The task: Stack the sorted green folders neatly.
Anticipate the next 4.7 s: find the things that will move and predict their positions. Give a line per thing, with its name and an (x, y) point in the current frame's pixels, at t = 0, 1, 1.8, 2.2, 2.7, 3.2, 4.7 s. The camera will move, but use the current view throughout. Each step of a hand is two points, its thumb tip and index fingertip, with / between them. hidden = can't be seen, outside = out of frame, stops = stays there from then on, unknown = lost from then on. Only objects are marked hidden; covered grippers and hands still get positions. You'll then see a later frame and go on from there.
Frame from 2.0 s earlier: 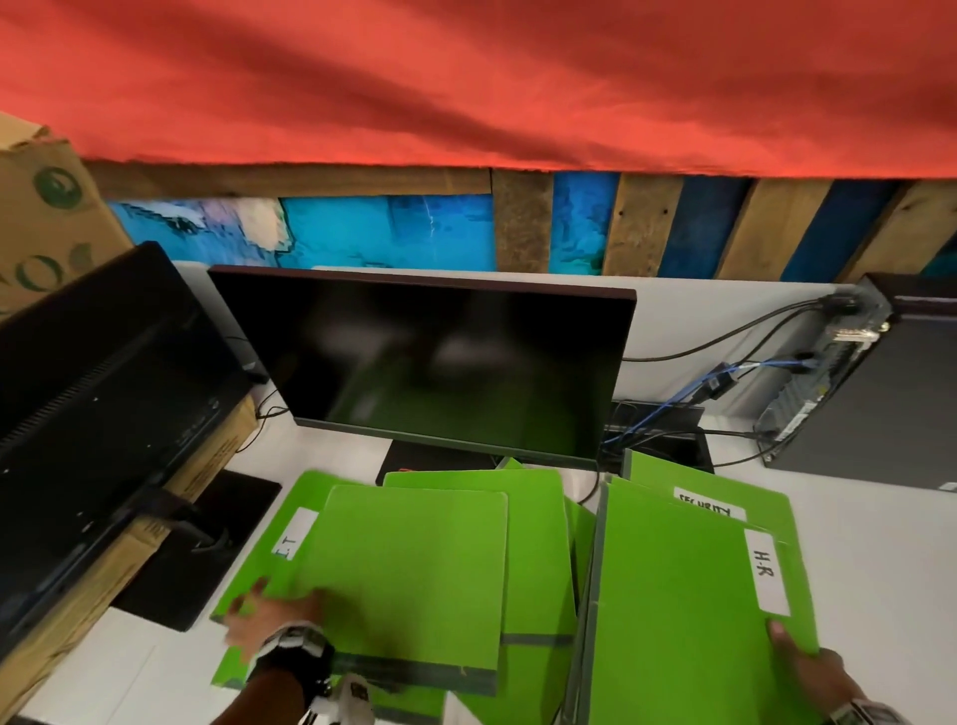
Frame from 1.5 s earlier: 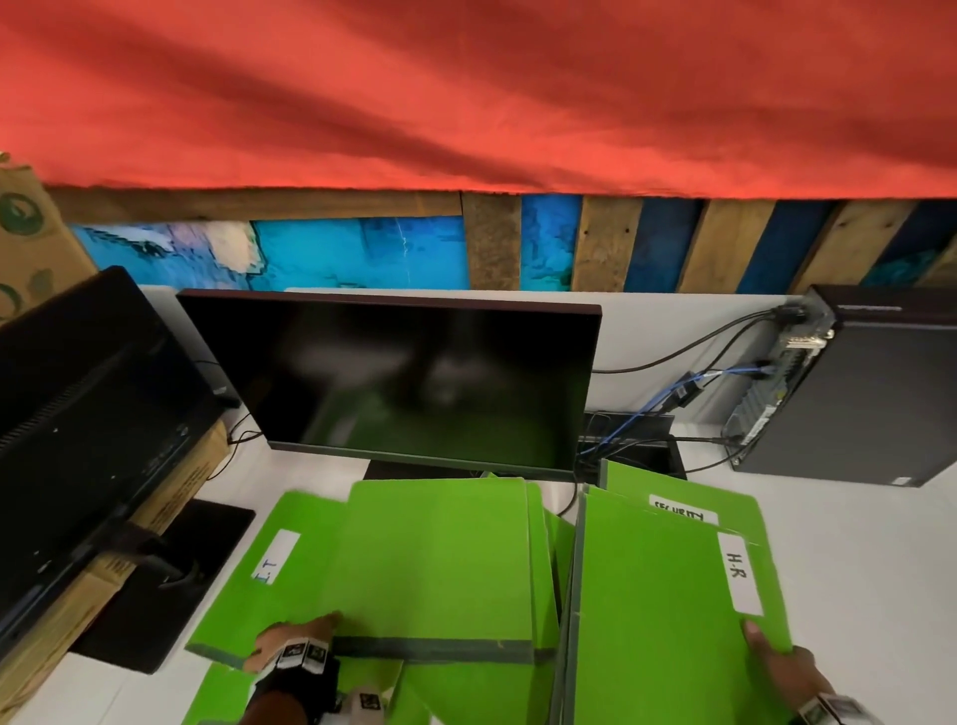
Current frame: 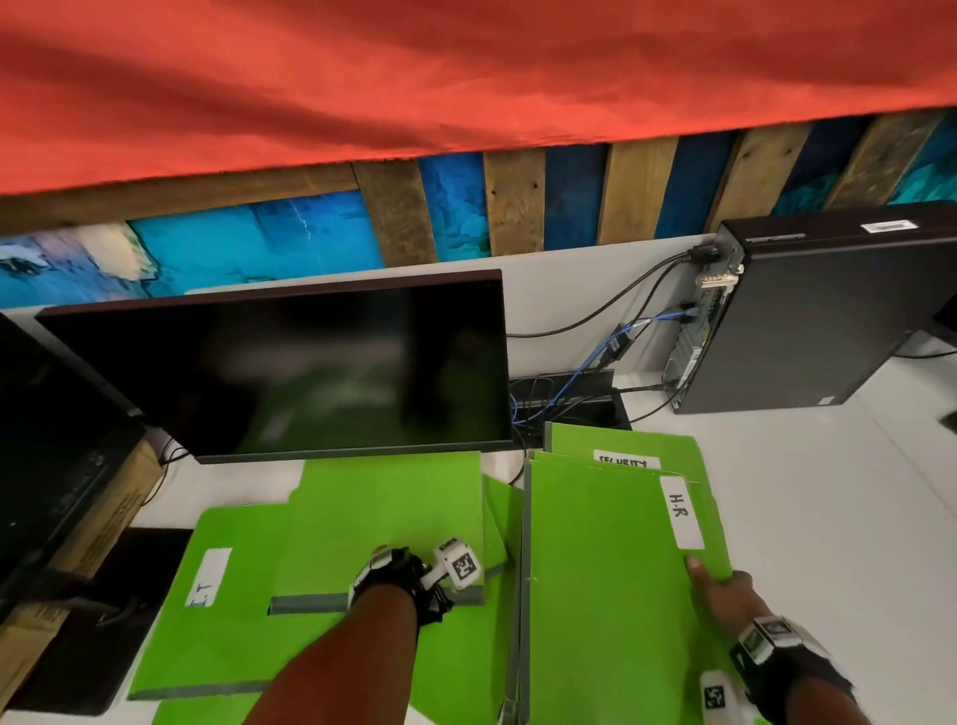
stack of green folders: (621, 583) (622, 576) (657, 504) (666, 491) (661, 491) (648, 508) (628, 721)
plain green folder: (386, 531) (366, 524) (553, 621) (592, 591) (587, 585) (590, 592) hidden
plain green folder: (492, 538) (457, 516) outside (583, 700) (511, 653) (480, 634) hidden
green folder labeled I.T: (232, 613) (205, 599) (321, 560) (417, 546) (424, 525) (258, 612) (622, 527)
left hand: (437, 569)/(418, 559) (368, 552)/(314, 582) (436, 641)/(411, 565) outside/(542, 625) (431, 577)/(408, 599) (224, 682)/(235, 673) (550, 469)/(542, 446)
right hand: (691, 560)/(727, 584) (686, 565)/(723, 590) (686, 546)/(708, 591) (681, 580)/(685, 578) (674, 602)/(701, 594) (677, 588)/(705, 583) (739, 548)/(728, 571)

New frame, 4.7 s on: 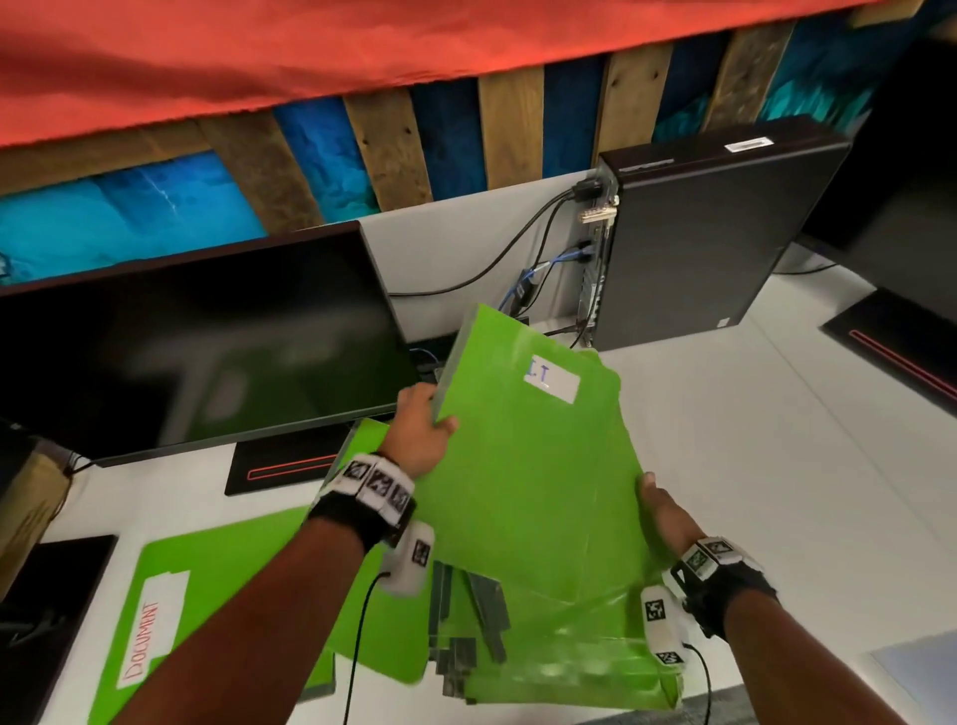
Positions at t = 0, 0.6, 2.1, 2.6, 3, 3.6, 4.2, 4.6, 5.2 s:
stack of green folders: (553, 635) (557, 630) (555, 614) (556, 616) (556, 628) (545, 565) (546, 525) (574, 421) (499, 482)
green folder labeled I.T: (523, 463) (554, 495) (557, 483) (553, 480) (552, 476) hidden hidden hidden hidden
plain green folder: (381, 598) (381, 598) (209, 586) (185, 586) (128, 526) (516, 490) hidden hidden hidden
green folder labeled DOCUMENT: (202, 605) (202, 605) (202, 605) (240, 580) hidden hidden hidden hidden hidden
left hand: (456, 419)/(446, 398) (483, 489)/(460, 430) (208, 606)/(217, 615) (154, 630)/(161, 649) (114, 607)/(91, 598) (456, 446)/(450, 425) (486, 467)/(457, 480) (462, 463)/(446, 415) (382, 403)/(392, 368)
right hand: (640, 467)/(638, 490) (618, 483)/(637, 499) (598, 493)/(641, 500) (596, 488)/(637, 496) (596, 489)/(640, 495) (620, 505)/(634, 508) (611, 524)/(628, 494) (635, 489)/(661, 437) (651, 449)/(646, 388)

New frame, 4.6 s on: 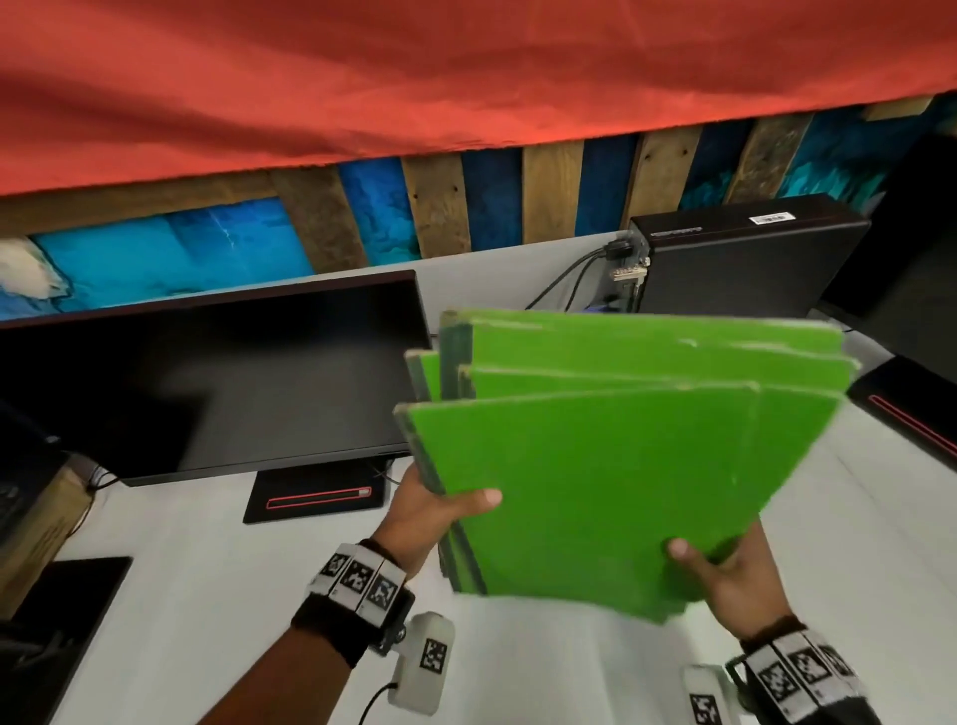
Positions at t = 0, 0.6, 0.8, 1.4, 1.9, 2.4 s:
stack of green folders: (606, 471) (541, 528) (539, 527) (541, 533) (711, 549) (732, 530)
left hand: (498, 506)/(482, 457) (433, 443)/(443, 410) (449, 459)/(436, 397) (419, 471)/(460, 504) (671, 505)/(629, 521) (688, 506)/(635, 522)
right hand: (663, 544)/(689, 492) (693, 506)/(683, 444) (662, 485)/(672, 449) (612, 564)/(627, 522) (751, 479)/(773, 509) (782, 486)/(811, 507)

